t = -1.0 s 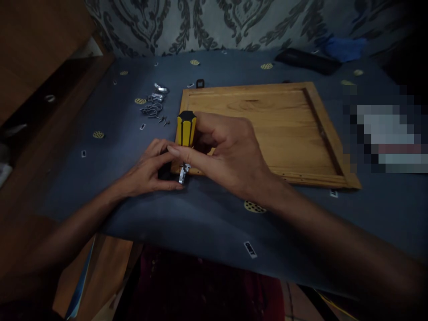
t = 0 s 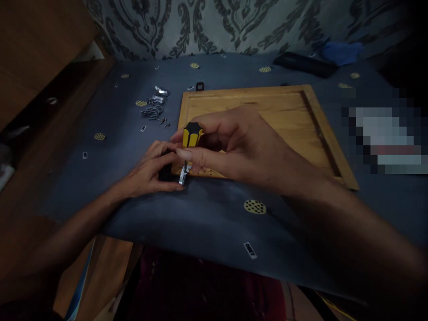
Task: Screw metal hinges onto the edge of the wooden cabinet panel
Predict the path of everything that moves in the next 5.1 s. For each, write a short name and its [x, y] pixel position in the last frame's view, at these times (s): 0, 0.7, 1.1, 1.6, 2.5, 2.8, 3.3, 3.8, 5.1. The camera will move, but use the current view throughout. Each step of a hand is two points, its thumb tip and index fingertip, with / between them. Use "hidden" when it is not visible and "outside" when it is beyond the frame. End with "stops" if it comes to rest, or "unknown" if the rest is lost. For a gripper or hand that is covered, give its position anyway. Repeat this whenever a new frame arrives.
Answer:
yellow and black screwdriver: [191, 144] [200, 128] [191, 139] [183, 143] [190, 138] [197, 132] [192, 137] [189, 141] [192, 137]
right hand: [169, 150]/[199, 159] [156, 126]/[204, 143] [157, 138]/[201, 151] [158, 152]/[199, 155] [156, 140]/[190, 149] [160, 131]/[200, 143] [165, 134]/[194, 147] [161, 142]/[189, 150] [162, 136]/[198, 146]

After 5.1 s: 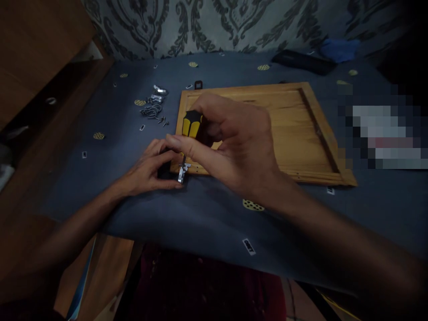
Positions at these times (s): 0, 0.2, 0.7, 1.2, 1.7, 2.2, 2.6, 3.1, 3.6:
yellow and black screwdriver: [189, 134] [188, 137] [186, 140] [180, 146] [179, 145] [181, 144] [202, 112] [220, 98] [220, 124]
right hand: [159, 133]/[195, 142] [159, 138]/[197, 145] [159, 141]/[193, 149] [156, 147]/[184, 157] [152, 145]/[184, 158] [152, 142]/[188, 157] [179, 103]/[218, 131] [200, 63]/[228, 103] [225, 109]/[227, 117]

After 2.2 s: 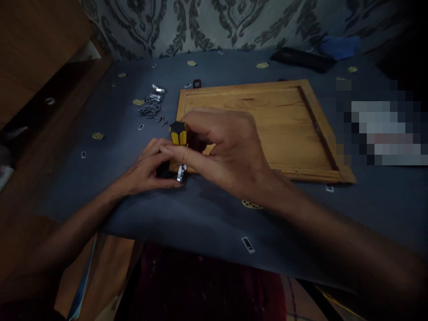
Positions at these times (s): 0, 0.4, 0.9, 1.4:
yellow and black screwdriver: [179, 142] [200, 110] [218, 95] [220, 123]
right hand: [150, 141]/[186, 155] [176, 101]/[217, 128] [198, 60]/[227, 101] [224, 108]/[227, 115]

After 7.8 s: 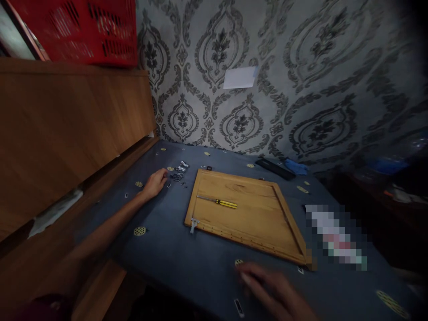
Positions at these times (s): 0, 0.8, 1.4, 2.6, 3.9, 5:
silver metal hinge: hidden hidden [169, 174] [204, 227] stops
left hand: [173, 178]/[171, 173] [171, 181]/[170, 176] [169, 174]/[169, 176] [202, 243]/[205, 223] [202, 243]/[203, 227] [204, 241]/[205, 228]
right hand: [241, 272]/[237, 264] [208, 232]/[204, 243] [209, 236]/[202, 243] [197, 232]/[195, 243] [214, 236]/[205, 236] [211, 240]/[202, 236]

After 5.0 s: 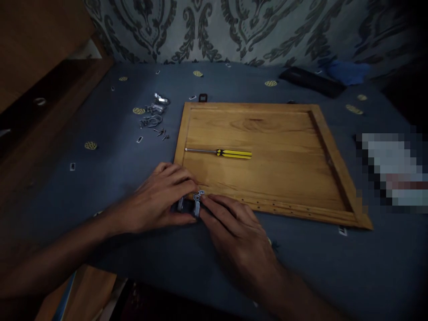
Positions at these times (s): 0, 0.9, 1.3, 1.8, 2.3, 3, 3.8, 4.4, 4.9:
right hand: [211, 220]/[195, 210] [210, 221]/[194, 208] [210, 220]/[193, 208] [209, 219]/[194, 208] [207, 221]/[195, 207] [212, 212]/[201, 201] [213, 213]/[196, 199] [214, 216]/[197, 204] [214, 215]/[196, 205]

